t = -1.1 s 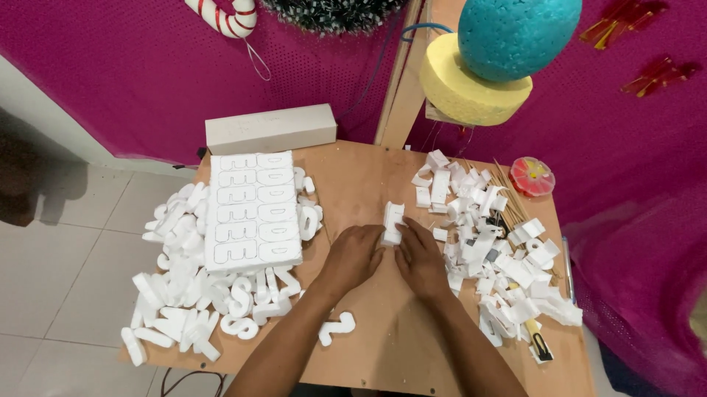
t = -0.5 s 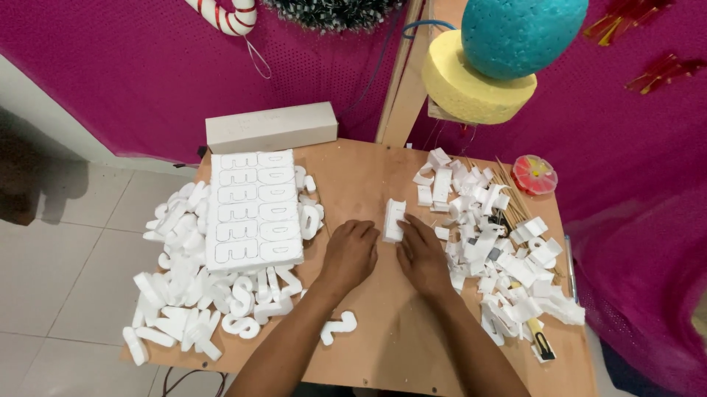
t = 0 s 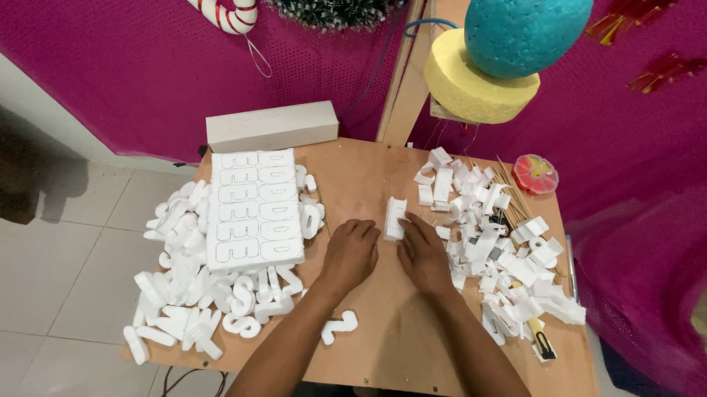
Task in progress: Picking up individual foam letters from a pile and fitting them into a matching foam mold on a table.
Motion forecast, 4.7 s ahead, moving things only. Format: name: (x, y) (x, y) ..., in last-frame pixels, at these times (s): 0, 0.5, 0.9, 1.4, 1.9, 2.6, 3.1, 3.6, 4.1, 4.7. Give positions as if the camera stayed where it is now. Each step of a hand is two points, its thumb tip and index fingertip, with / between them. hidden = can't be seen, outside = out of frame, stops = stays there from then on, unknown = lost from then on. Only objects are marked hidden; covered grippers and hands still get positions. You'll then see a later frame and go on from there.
right hand: (402, 243)/(400, 222) (402, 242)/(401, 220) (401, 240)/(400, 218) (402, 239)/(400, 216) (402, 238)/(401, 215) (403, 235)/(401, 213) (403, 234)/(401, 212) (403, 232)/(401, 210) stops

